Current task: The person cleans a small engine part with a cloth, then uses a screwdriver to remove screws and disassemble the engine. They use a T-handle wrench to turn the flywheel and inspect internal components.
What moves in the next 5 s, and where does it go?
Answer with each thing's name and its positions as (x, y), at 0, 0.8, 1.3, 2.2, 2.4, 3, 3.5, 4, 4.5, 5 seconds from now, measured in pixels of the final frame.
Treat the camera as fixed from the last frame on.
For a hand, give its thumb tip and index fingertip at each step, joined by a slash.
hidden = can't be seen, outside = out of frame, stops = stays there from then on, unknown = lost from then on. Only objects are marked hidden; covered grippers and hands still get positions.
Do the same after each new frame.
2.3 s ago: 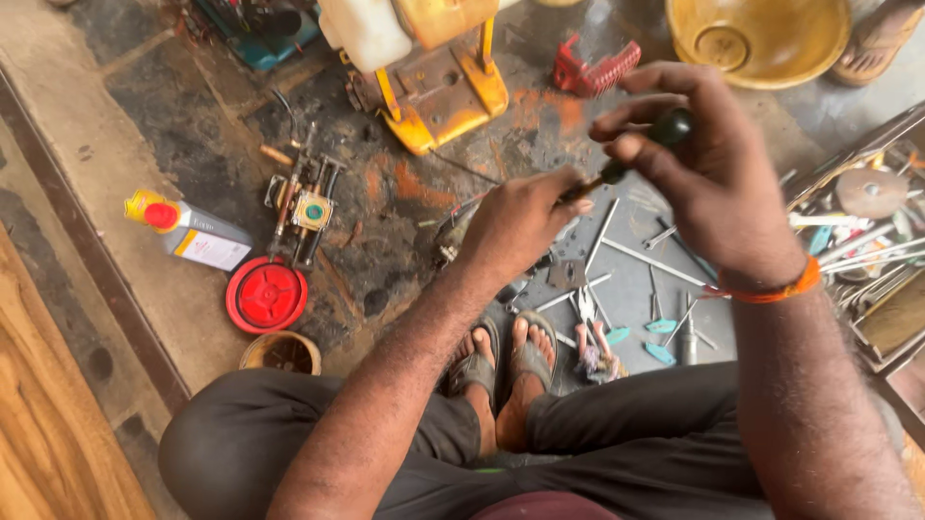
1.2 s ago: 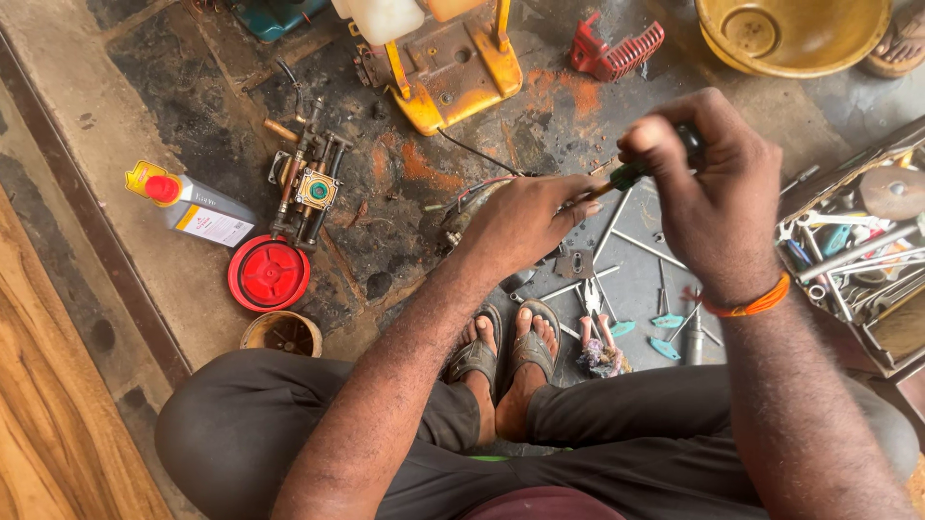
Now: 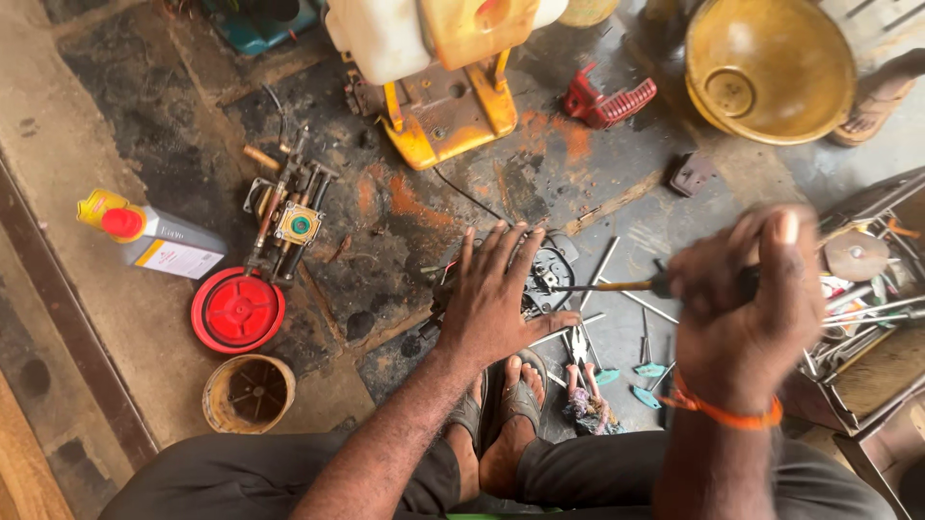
green-handled screwdriver: (658, 285) (638, 264) (177, 238) (154, 292) (160, 265) (229, 205) (465, 224) (644, 288) stops
red slotted plastic engine cover: (607, 100) (607, 100) (607, 100) (624, 111) (626, 115) (568, 79) stops
left hand: (576, 320)/(540, 229) (618, 279)/(613, 260) (229, 269)/(230, 250) (207, 281)/(224, 298) (209, 266)/(233, 280) (255, 235)/(261, 221) (461, 273)/(478, 244) (609, 303)/(612, 273) (602, 291)/(611, 269) (605, 290)/(611, 268)
right hand: (804, 242)/(744, 265) (677, 306)/(643, 234) (609, 201)/(624, 173) (662, 112)/(623, 108) (668, 118)/(628, 114) (648, 146)/(651, 150) (656, 395)/(629, 337) (671, 290)/(690, 261) (659, 274)/(686, 252) (668, 285)/(677, 245)

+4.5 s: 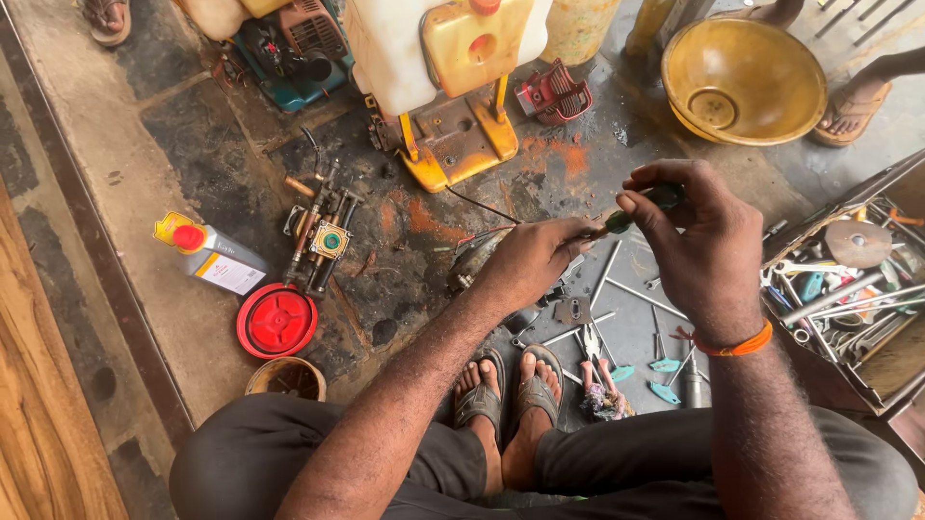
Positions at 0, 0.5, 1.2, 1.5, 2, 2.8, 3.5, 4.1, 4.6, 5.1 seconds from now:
green-handled screwdriver: (617, 222) (616, 220) (612, 215) (607, 228) (606, 216) (597, 233) (630, 229) (663, 212) (679, 207) (668, 214)
left hand: (589, 245)/(597, 228) (592, 244)/(597, 228) (581, 246)/(580, 233) (584, 256)/(581, 233) (571, 252)/(562, 226) (568, 265)/(562, 243) (566, 262)/(564, 235) (545, 264)/(550, 253) (535, 258)/(544, 252) (551, 264)/(551, 258)
right hand: (622, 200)/(642, 179) (625, 200)/(630, 168) (599, 235)/(615, 181) (583, 246)/(589, 229) (579, 230)/(588, 214) (581, 253)/(576, 222) (580, 232)/(583, 219) (618, 220)/(609, 197) (648, 222)/(642, 212) (644, 232)/(634, 220)

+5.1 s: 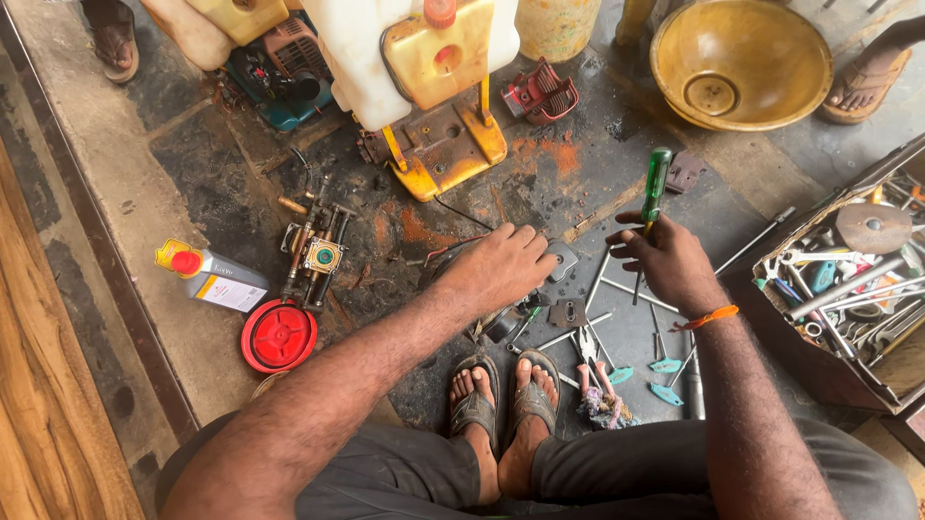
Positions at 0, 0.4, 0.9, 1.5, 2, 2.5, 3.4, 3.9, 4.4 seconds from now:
green-handled screwdriver: (650, 212) (652, 214) (651, 214) (650, 216) (643, 220) (484, 222) (336, 233) (309, 237) (343, 226)
small metal engine: (488, 287) (489, 290) (487, 290) (485, 291) (478, 290) (441, 303) (422, 295) (448, 286) (460, 277)
left hand: (530, 271)/(530, 264) (525, 273)/(524, 262) (523, 275)/(527, 261) (519, 277)/(524, 259) (522, 272)/(518, 263) (520, 219)/(506, 210) (358, 198)/(364, 207) (332, 202)/(344, 215) (368, 210)/(373, 189)
right hand: (626, 232)/(618, 220) (628, 234)/(621, 222) (627, 235)/(620, 224) (628, 235)/(621, 226) (624, 241)/(618, 229) (507, 303)/(501, 256) (506, 264)/(523, 256) (493, 268)/(508, 258) (687, 166)/(673, 167)

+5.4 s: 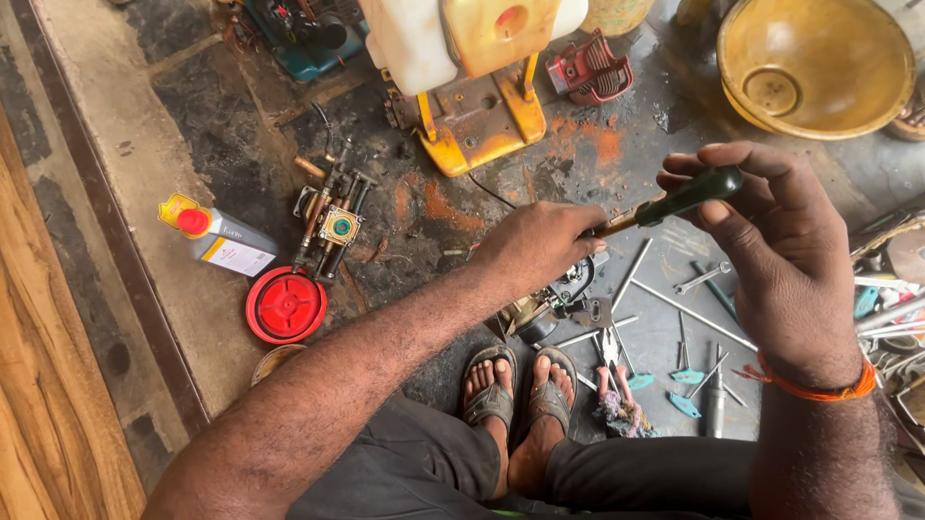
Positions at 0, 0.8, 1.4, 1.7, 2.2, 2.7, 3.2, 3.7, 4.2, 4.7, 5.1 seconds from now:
green-handled screwdriver: (646, 215) (643, 217) (634, 217) (624, 214) (615, 204) (622, 213) (630, 214) (642, 215) (624, 204) (640, 217) (681, 229)
left hand: (606, 248)/(597, 230) (603, 248)/(591, 233) (606, 242)/(614, 220) (612, 249)/(585, 220) (612, 244)/(591, 223) (622, 247)/(607, 221) (616, 236)/(604, 216) (613, 236)/(599, 223) (618, 240)/(594, 218) (540, 306)/(572, 216) (541, 306)/(572, 220)
right hand: (700, 208)/(710, 154) (670, 214)/(688, 171) (660, 217)/(654, 158) (655, 210)/(694, 165) (656, 216)/(707, 180) (642, 222)/(660, 186) (633, 228)/(623, 183) (634, 225)/(646, 168) (629, 233)/(636, 156) (589, 230)/(601, 200) (626, 241)/(646, 206)

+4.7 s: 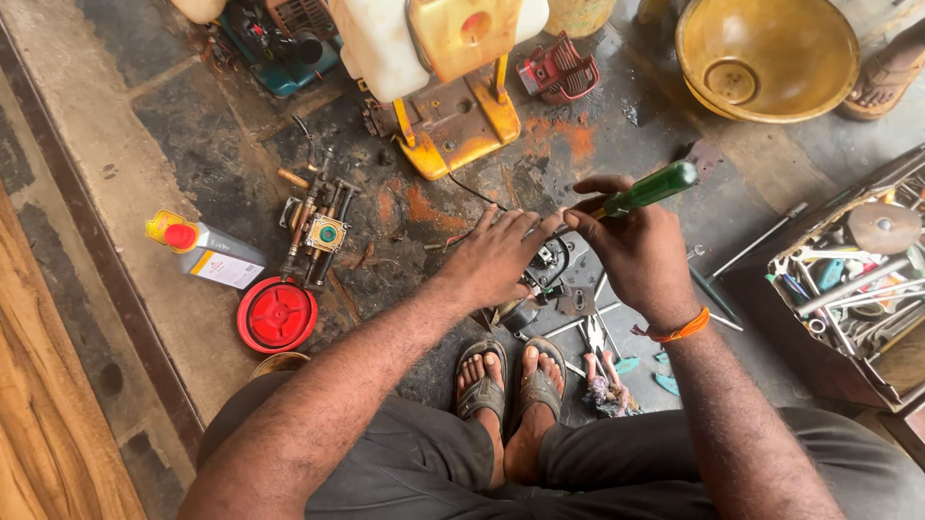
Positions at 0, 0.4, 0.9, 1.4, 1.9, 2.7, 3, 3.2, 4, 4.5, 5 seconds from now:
green-handled screwdriver: (616, 207) (654, 215) (638, 228) (638, 232) (623, 240) (632, 227) (633, 227) (631, 224) (630, 227) (617, 213) (616, 216)
left hand: (529, 299)/(554, 211) (530, 300)/(555, 215) (571, 277)/(572, 224) (579, 251)/(578, 239) (578, 253)/(582, 238) (589, 254)/(587, 248) (586, 251)/(585, 243) (584, 250)/(586, 241) (588, 250)/(585, 239) (596, 253)/(584, 227) (576, 279)/(575, 213)
right hand: (569, 221)/(579, 192) (604, 230)/(621, 196) (594, 240)/(607, 206) (594, 244)/(602, 206) (586, 236)/(609, 204) (590, 230)/(619, 204) (591, 224)/(621, 209) (591, 222)/(621, 211) (588, 223)/(613, 206) (588, 231)/(608, 220) (586, 238)/(590, 216)

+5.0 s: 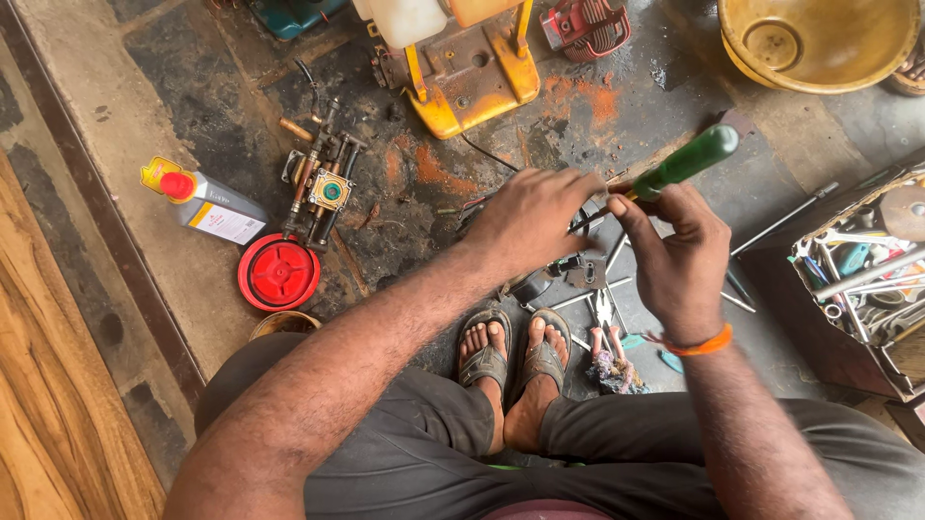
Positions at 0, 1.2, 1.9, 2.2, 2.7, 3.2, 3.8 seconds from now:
green-handled screwdriver: (646, 186) (654, 190) (672, 221) (690, 182) (668, 190) (653, 181) (655, 198)
left hand: (592, 252)/(597, 182) (543, 270)/(581, 189) (560, 278)/(580, 174) (593, 224)/(587, 192) (580, 219)/(582, 208) stops
right hand: (610, 210)/(617, 186) (604, 209)/(610, 172) (607, 215)/(606, 177) (625, 185)/(621, 149) (606, 204)/(611, 181) (602, 202)/(610, 186) (596, 203)/(617, 160)

